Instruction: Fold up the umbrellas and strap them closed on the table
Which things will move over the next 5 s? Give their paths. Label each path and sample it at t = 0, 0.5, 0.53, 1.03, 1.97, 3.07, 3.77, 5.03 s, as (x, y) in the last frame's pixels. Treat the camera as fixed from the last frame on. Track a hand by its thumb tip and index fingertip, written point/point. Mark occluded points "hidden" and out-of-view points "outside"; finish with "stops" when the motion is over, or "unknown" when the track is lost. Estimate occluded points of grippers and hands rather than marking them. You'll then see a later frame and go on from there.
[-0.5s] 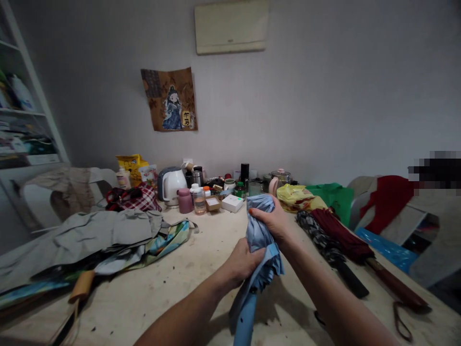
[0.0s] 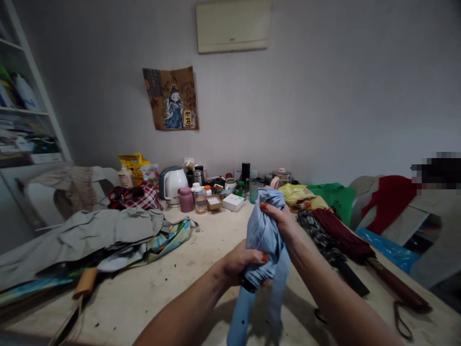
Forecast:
light blue folding umbrella: (262, 248) (263, 244) (264, 244) (257, 222) (259, 231) (251, 226) (249, 228) (255, 247)
left hand: (266, 260)/(272, 255) (261, 256)/(272, 271) (263, 255)/(271, 269) (265, 248)/(259, 244) (242, 240)/(261, 245) (258, 255)/(257, 241) (258, 255)/(256, 249) (249, 279)/(265, 269)
right hand: (261, 203)/(263, 192) (266, 201)/(270, 193) (267, 200)/(271, 192) (256, 204)/(263, 201) (255, 212)/(254, 210) (240, 220)/(245, 219) (239, 220)/(245, 217) (244, 273)/(231, 261)

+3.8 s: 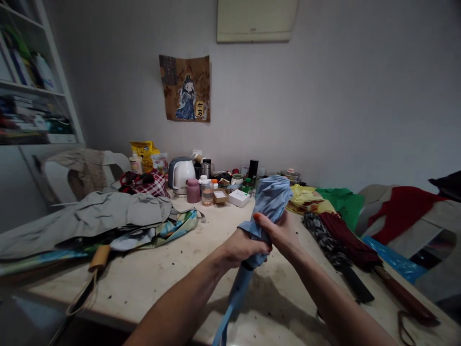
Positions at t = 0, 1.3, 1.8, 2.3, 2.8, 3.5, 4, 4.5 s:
light blue folding umbrella: (262, 223) (268, 242) (266, 239) (258, 234) (244, 224) (272, 244) (260, 240) (257, 236)
left hand: (270, 250)/(268, 244) (264, 271)/(278, 263) (262, 271)/(276, 265) (259, 259)/(269, 251) (256, 235)/(251, 231) (275, 273)/(274, 261) (259, 265)/(272, 257) (256, 261)/(269, 250)
right hand: (255, 214)/(259, 212) (256, 265)/(241, 253) (253, 244)/(244, 240) unknown

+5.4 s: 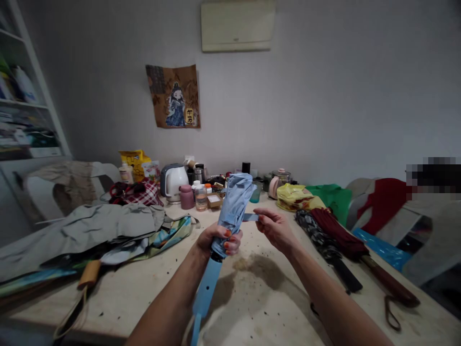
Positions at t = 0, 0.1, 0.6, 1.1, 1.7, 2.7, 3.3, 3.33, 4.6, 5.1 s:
light blue folding umbrella: (226, 226) (228, 226) (228, 226) (231, 223) (234, 224) (240, 225) (268, 253) (268, 253) (341, 247) (356, 260)
left hand: (228, 235)/(233, 236) (228, 235)/(235, 235) (233, 235)/(237, 231) (240, 234)/(237, 229) (240, 237)/(239, 228) (249, 238)/(245, 226) (258, 278)/(261, 268) (259, 279)/(262, 268) (261, 249)/(260, 241) (228, 254)/(227, 237)
right hand: (259, 217)/(254, 210) (256, 219)/(252, 212) (254, 218)/(260, 223) (252, 219)/(261, 227) (245, 226)/(252, 233) (245, 227)/(251, 232) (283, 199)/(285, 211) (285, 198)/(287, 210) (351, 244)/(341, 237) (267, 244)/(262, 233)

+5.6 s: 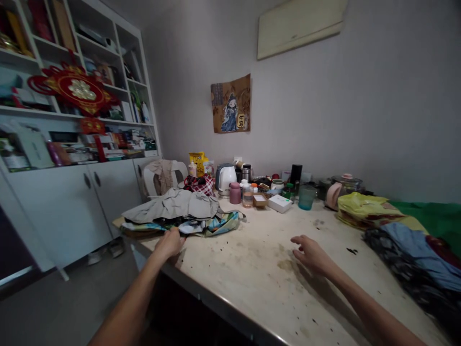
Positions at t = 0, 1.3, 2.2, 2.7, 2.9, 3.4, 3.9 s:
grey umbrella with black lining and wooden handle: (175, 206) (318, 185) (370, 176) (396, 100) (390, 31) outside outside
left hand: (183, 238)/(179, 236) (304, 228)/(304, 225) (330, 258)/(329, 253) (330, 232)/(325, 231) (340, 228)/(335, 226) (395, 239)/(388, 237) (426, 218)/(426, 207)
right hand: (297, 250)/(291, 242) (312, 229)/(305, 233) unknown

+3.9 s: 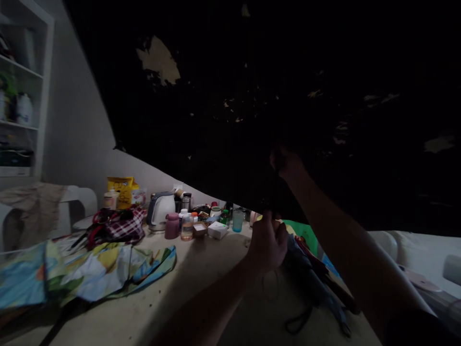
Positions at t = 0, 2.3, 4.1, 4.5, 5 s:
grey umbrella with black lining and wooden handle: (281, 111) (231, 215) (227, 221) stops
left hand: (281, 224)/(281, 219) (227, 230)/(226, 230) unknown
right hand: (280, 147)/(278, 147) (242, 248)/(241, 252) (268, 243)/(265, 253) (265, 254)/(264, 259) (239, 247)/(238, 251)

